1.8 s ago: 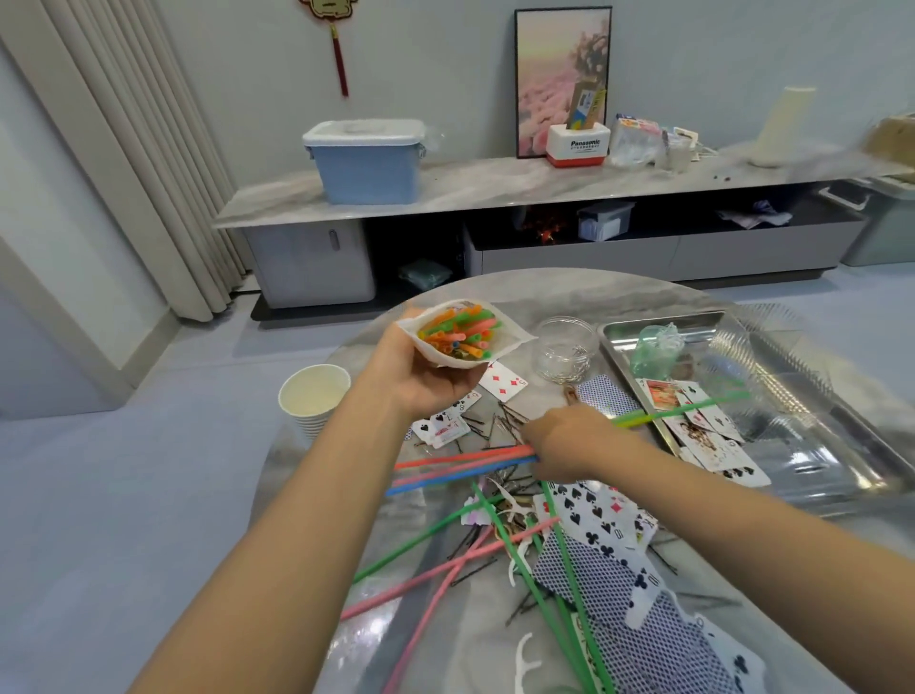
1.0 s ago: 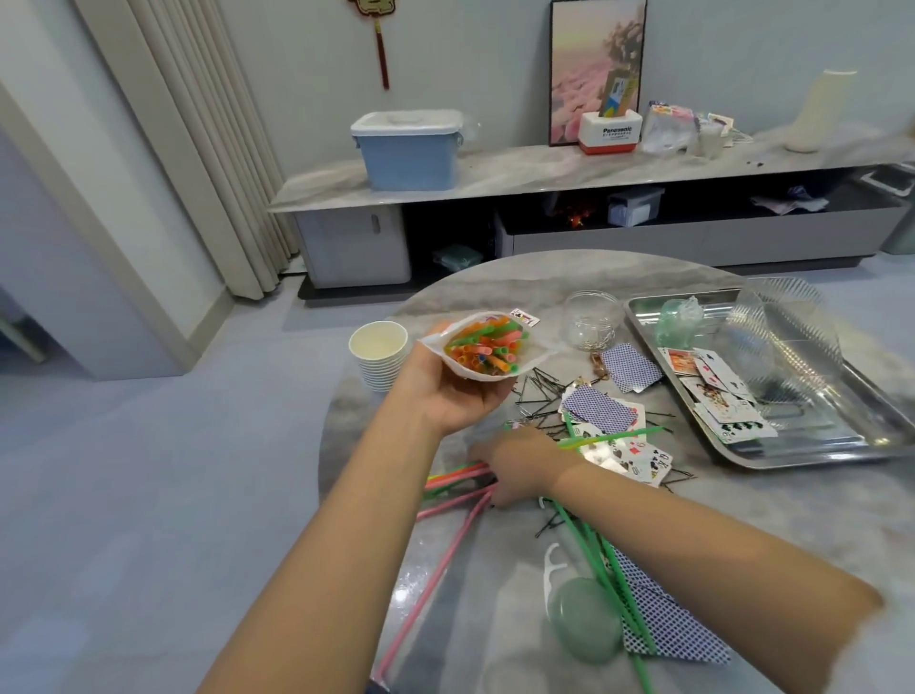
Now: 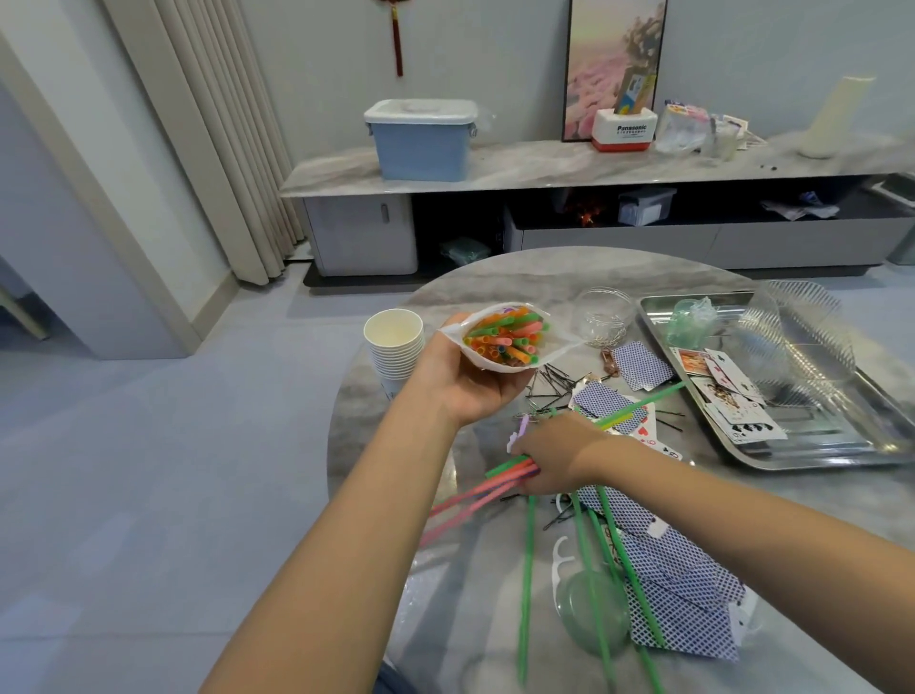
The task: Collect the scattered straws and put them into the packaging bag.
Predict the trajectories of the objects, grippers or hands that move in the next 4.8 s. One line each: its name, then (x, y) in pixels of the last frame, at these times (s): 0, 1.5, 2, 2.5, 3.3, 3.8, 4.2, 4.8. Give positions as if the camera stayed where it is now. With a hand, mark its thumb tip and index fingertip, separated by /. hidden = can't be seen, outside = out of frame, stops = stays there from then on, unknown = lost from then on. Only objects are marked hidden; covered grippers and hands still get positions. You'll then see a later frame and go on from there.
plastic straw packaging bag: (505, 343) (518, 339) (533, 344) (562, 381) (549, 372) (545, 372) (550, 375) (570, 391)
bunch of colorful straws: (550, 452) (569, 433) (643, 435) (716, 469) (624, 517) (722, 470) (739, 446) (846, 410)
left hand: (498, 312)/(526, 322) (510, 309)/(542, 320) (526, 314)/(557, 324) (569, 349)/(596, 358) (547, 341)/(577, 352) (544, 340)/(575, 346) (546, 340)/(578, 351) (574, 357)/(598, 363)
right hand: (512, 474)/(522, 455) (577, 449)/(558, 423) (645, 460)/(655, 461) (673, 477)/(681, 483) (577, 528)/(612, 526) (665, 474)/(680, 490) (696, 446)/(681, 455) (790, 384)/(798, 414)

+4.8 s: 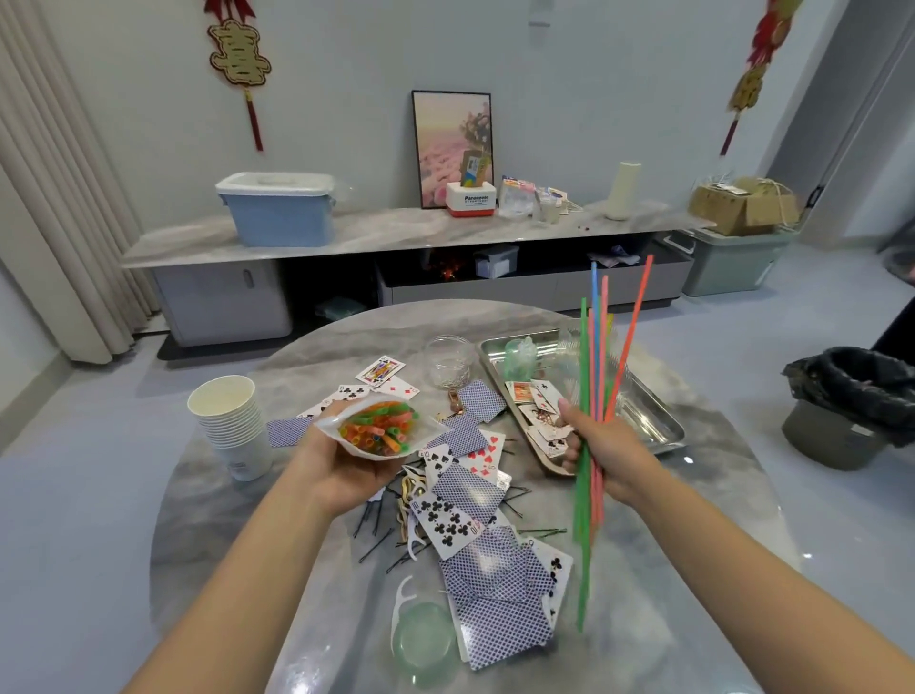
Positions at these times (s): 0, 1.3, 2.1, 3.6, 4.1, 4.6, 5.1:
plastic straw packaging bag: (377, 432) (414, 444) (433, 425) stops
bunch of colorful straws: (595, 415) (632, 456) (628, 403) (608, 364) (631, 350) (622, 368) (622, 365)
left hand: (377, 400)/(401, 403) (411, 412)/(433, 417) (408, 383)/(443, 406) (447, 388)/(473, 413) (445, 380)/(482, 406) (447, 393)/(477, 394) (455, 395)/(494, 408)
right hand: (559, 400)/(566, 424) (606, 409)/(618, 414) (620, 340)/(634, 363) (664, 281)/(644, 328) (698, 265)/(664, 316) (658, 292)/(652, 338) (689, 287)/(653, 333)

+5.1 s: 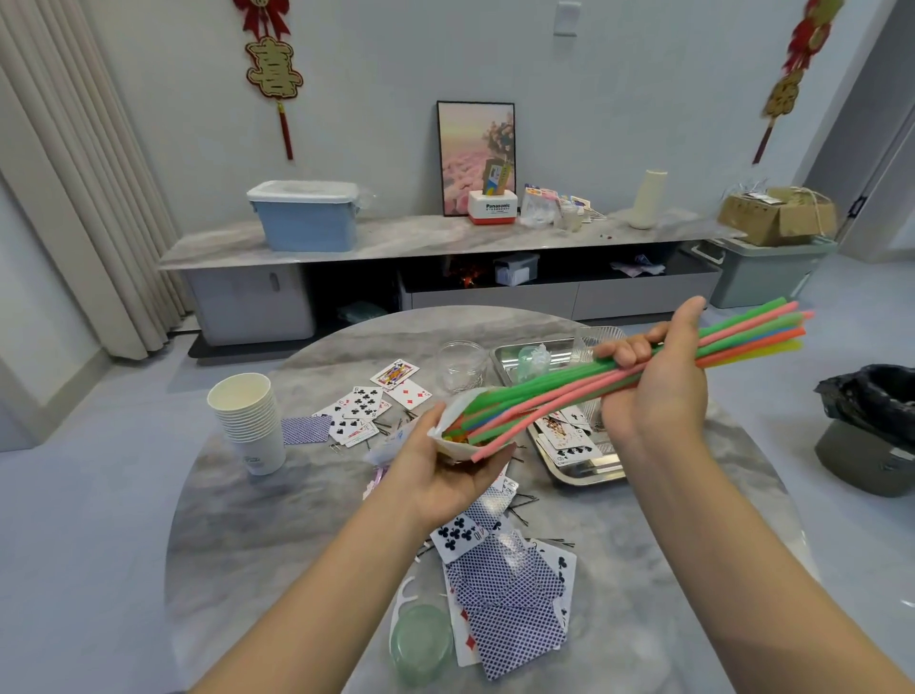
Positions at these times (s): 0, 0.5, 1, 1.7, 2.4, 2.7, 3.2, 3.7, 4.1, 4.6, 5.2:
plastic straw packaging bag: (440, 432) (442, 433) (440, 424) (424, 425) (424, 422) (427, 427) (425, 430) (396, 430) (394, 428) (397, 427) (424, 420)
bunch of colorful straws: (623, 372) (612, 381) (614, 388) (576, 405) (568, 403) (571, 408) (563, 404) (525, 403) (508, 397) (501, 403) (474, 412)
left hand: (458, 398)/(497, 412) (466, 400)/(496, 409) (444, 391)/(482, 401) (428, 383)/(472, 403) (441, 381)/(475, 407) (450, 388)/(485, 412) (461, 392)/(487, 409) (441, 389)/(463, 403) (434, 382)/(453, 396) (438, 387)/(458, 400) (460, 385)/(494, 396)
right hand: (694, 295)/(655, 341) (667, 310)/(632, 353) (615, 331)/(593, 370) (524, 374)/(528, 399) (515, 385)/(515, 390) (489, 405)/(492, 410) (559, 350)/(527, 362) (633, 328)/(627, 306) (633, 332)/(656, 299) (576, 347)/(531, 314) (479, 407)/(486, 341)

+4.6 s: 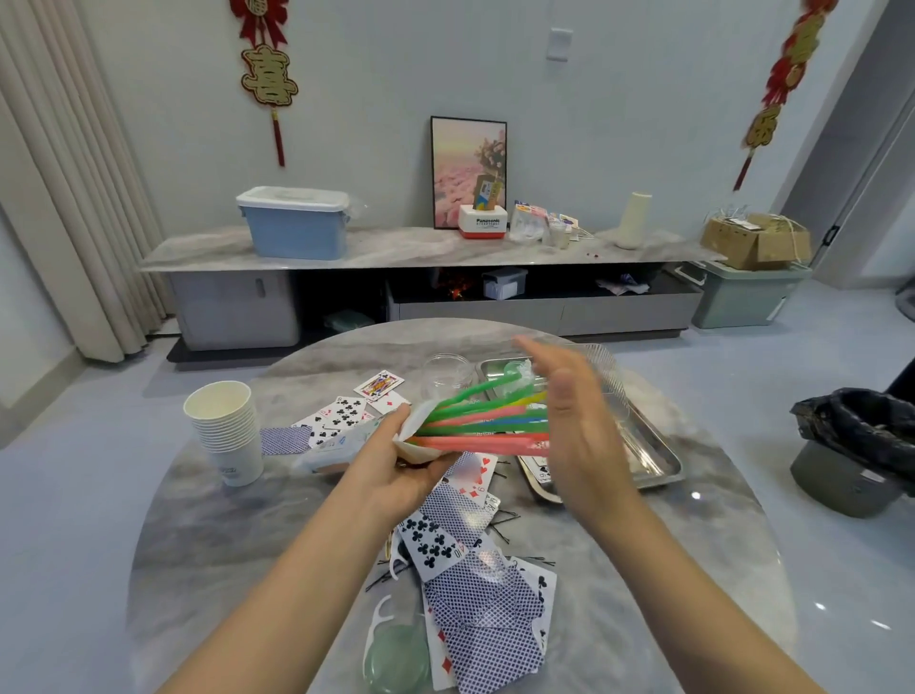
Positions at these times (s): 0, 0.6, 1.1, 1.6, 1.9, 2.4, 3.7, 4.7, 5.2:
plastic straw packaging bag: (379, 441) (407, 435) (405, 431) (272, 441) (227, 477) (234, 478) (228, 494) (474, 529) (451, 535)
bunch of colorful straws: (483, 421) (457, 429) (456, 432) (290, 411) (227, 477) (234, 478) (225, 520) (473, 593) (443, 600)
left hand: (422, 401)/(441, 414) (443, 400)/(477, 412) (445, 415)/(481, 417) (216, 397)/(317, 464) (133, 369)/(187, 455) (221, 392)/(202, 309) (221, 386)/(237, 384) (481, 382)/(476, 378) (458, 411)/(466, 401)
right hand: (559, 367)/(516, 333) (461, 424)/(471, 357) (460, 421)/(458, 339) (350, 407)/(304, 360) (306, 381)/(282, 373) (287, 368)/(262, 329) (280, 379)/(267, 378) (497, 383)/(513, 385) (470, 414)/(471, 412)

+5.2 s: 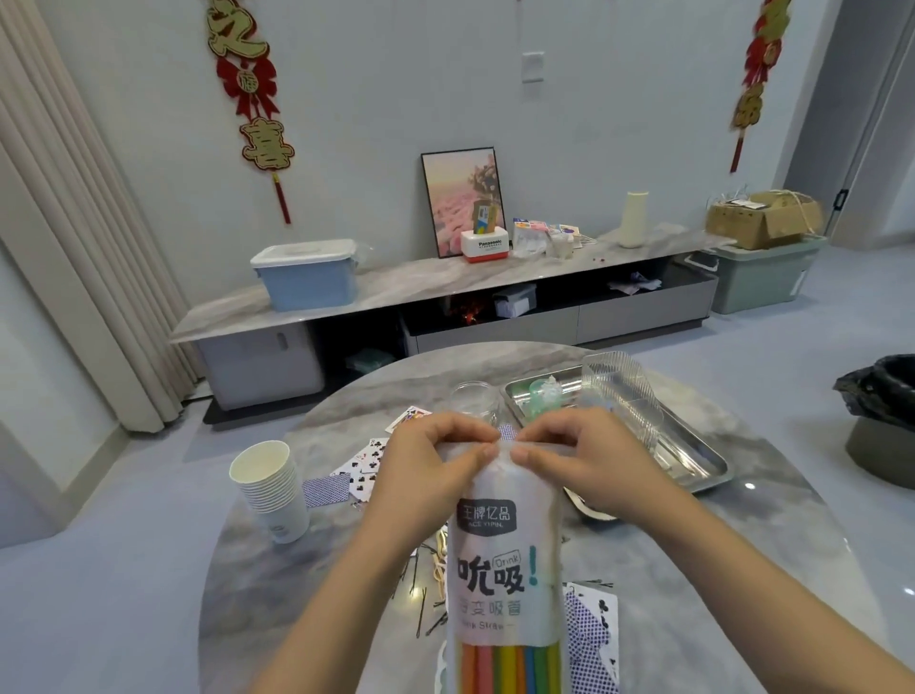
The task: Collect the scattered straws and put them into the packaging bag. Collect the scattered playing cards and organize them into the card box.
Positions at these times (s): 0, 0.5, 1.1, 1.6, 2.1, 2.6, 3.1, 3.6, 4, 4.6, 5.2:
plastic straw packaging bag: (505, 575) (528, 603) (544, 628) (525, 620) (513, 633) (506, 626) (525, 595) (560, 400) (676, 337) (658, 408) (658, 424)
bunch of colorful straws: (508, 644) (535, 671) outside (528, 689) outside (512, 688) (517, 652) (509, 397) (653, 318) (643, 384) (647, 396)
clear ribbed plastic organizer: (618, 398) (618, 398) (618, 398) (618, 398) (618, 398) (618, 398) (618, 398) (618, 398) (625, 407) (605, 411) (596, 404)
left hand: (493, 447)/(500, 437) (478, 480)/(479, 483) (499, 504)/(500, 504) (485, 483)/(488, 487) (500, 485)/(501, 491) (493, 483)/(490, 486) (531, 465)/(510, 431) (595, 419)/(635, 352) (633, 393)/(628, 367) (610, 421)/(608, 421) (606, 446)/(603, 416)
right hand: (505, 449)/(506, 448) (515, 467)/(518, 474) (507, 494)/(513, 502) (524, 481)/(527, 491) (521, 490)/(532, 494) (534, 480)/(543, 485) (565, 448)/(579, 479) (649, 392)/(655, 380) (729, 372)/(748, 380) (691, 434)/(702, 437) (680, 455)/(710, 463)

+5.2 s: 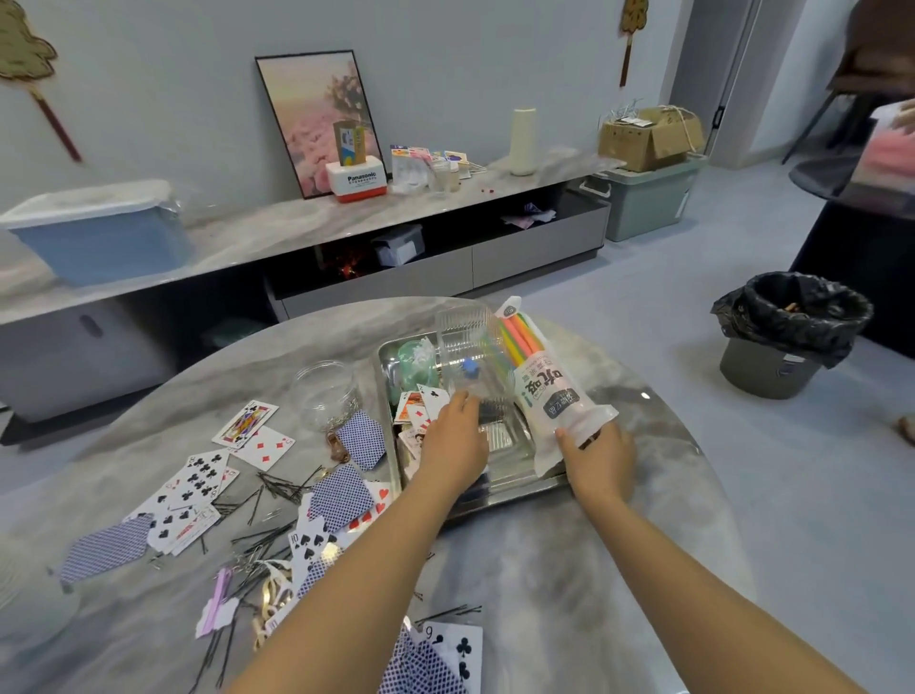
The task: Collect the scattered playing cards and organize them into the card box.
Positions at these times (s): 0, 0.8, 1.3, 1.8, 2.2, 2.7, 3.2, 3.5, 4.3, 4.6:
plastic straw packaging bag: (543, 384) (537, 387) (514, 381) stops
bunch of colorful straws: (529, 355) (525, 358) (500, 362) stops
clear ribbed plastic organizer: (472, 372) (471, 377) (427, 430) (540, 540) (555, 542) (572, 555) stops
small pile of playing cards: (423, 426) (423, 426) (423, 426) (423, 426) (423, 426) (423, 426) (434, 425) (434, 414) (433, 405) (433, 401)
left hand: (478, 428)/(475, 391) (463, 411)/(465, 409) (408, 497)/(407, 487) (537, 639)/(535, 620) (569, 635)/(557, 604) (443, 471)/(445, 457) (445, 475)/(446, 420) (445, 449)/(449, 414) (432, 421)/(436, 406) (451, 431)/(439, 396)
right hand: (559, 426)/(592, 428) (512, 428)/(525, 394) (451, 450)/(450, 415) (598, 572)/(575, 526) (591, 569)/(598, 513) (460, 474)/(468, 421) (451, 464)/(444, 413) (455, 459)/(440, 404) (461, 452)/(431, 393) (453, 417)/(429, 397)

